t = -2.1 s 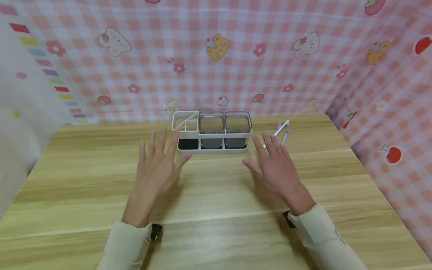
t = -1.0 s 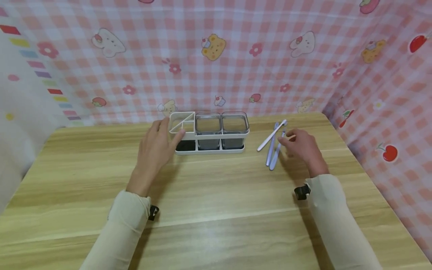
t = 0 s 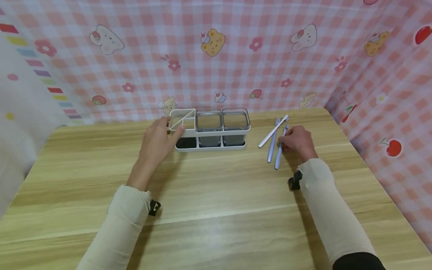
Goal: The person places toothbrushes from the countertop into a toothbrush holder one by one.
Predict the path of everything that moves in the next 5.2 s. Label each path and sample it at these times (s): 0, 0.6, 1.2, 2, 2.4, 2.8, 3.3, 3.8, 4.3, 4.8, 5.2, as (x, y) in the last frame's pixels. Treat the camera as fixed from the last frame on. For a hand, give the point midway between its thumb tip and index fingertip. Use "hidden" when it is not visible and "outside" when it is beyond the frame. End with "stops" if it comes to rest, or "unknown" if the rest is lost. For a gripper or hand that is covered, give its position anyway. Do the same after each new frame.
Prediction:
light blue toothbrush: (281, 147) (283, 144) (278, 124) (261, 101) (255, 94) (245, 90) (231, 89) (219, 90) (210, 96) (205, 101) (200, 106)
right hand: (277, 140) (280, 137) (279, 116) (270, 96) (262, 89) (253, 86) (238, 87) (225, 89) (214, 94) (208, 99) (203, 103)

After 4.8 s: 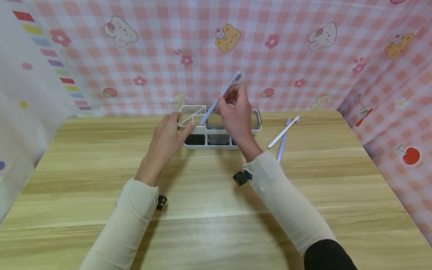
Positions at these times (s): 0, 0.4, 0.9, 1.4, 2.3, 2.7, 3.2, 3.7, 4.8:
light blue toothbrush: (220, 100) (214, 104) (209, 109) (206, 110) (204, 114) stops
right hand: (221, 97) (215, 100) (209, 104) (206, 109) (205, 113) (207, 113) (210, 112) (224, 113) (269, 109)

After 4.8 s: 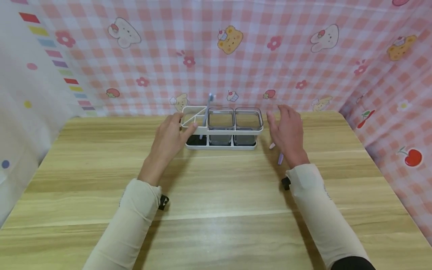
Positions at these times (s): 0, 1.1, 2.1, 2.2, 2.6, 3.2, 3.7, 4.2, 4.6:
white toothbrush: (273, 146) (280, 132) (291, 131) (290, 131) (290, 126) (288, 115) (287, 106) (287, 97) (282, 94)
right hand: (270, 110) (283, 121) (288, 125) (288, 125) (287, 121) (285, 110) (285, 101) (285, 93) (281, 90)

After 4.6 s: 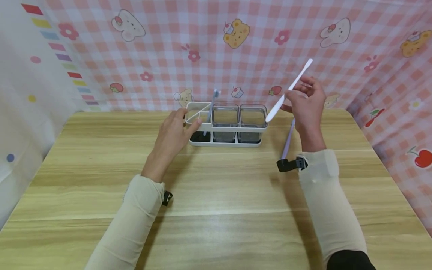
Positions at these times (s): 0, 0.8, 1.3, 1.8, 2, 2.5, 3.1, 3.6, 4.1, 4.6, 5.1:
white toothbrush: (289, 91) (270, 85) (259, 86) (246, 89) (243, 89) (236, 89) (231, 91) (224, 95) (215, 104) (212, 108) (211, 110)
right hand: (288, 86) (270, 81) (258, 83) (246, 85) (243, 86) (237, 86) (232, 89) (224, 93) (215, 102) (211, 107) (210, 111)

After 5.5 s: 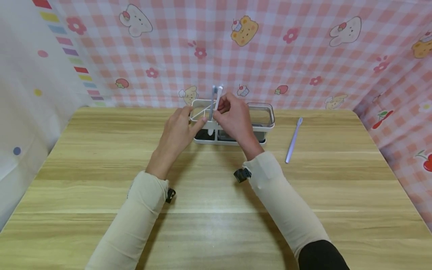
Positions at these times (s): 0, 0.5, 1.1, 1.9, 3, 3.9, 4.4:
right hand: (215, 110) (217, 110) (218, 107) (234, 107) (272, 96) (291, 104) (295, 112)

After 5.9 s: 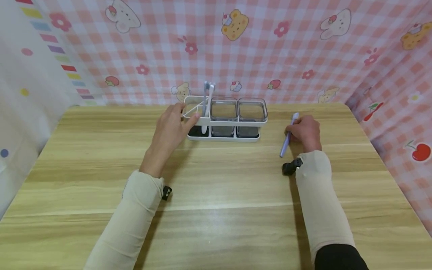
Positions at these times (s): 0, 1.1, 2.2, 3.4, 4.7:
purple toothbrush: (289, 135) (300, 124) (319, 83) hidden (239, 81)
right hand: (284, 130) (292, 116) (307, 82) (277, 80) (252, 80)

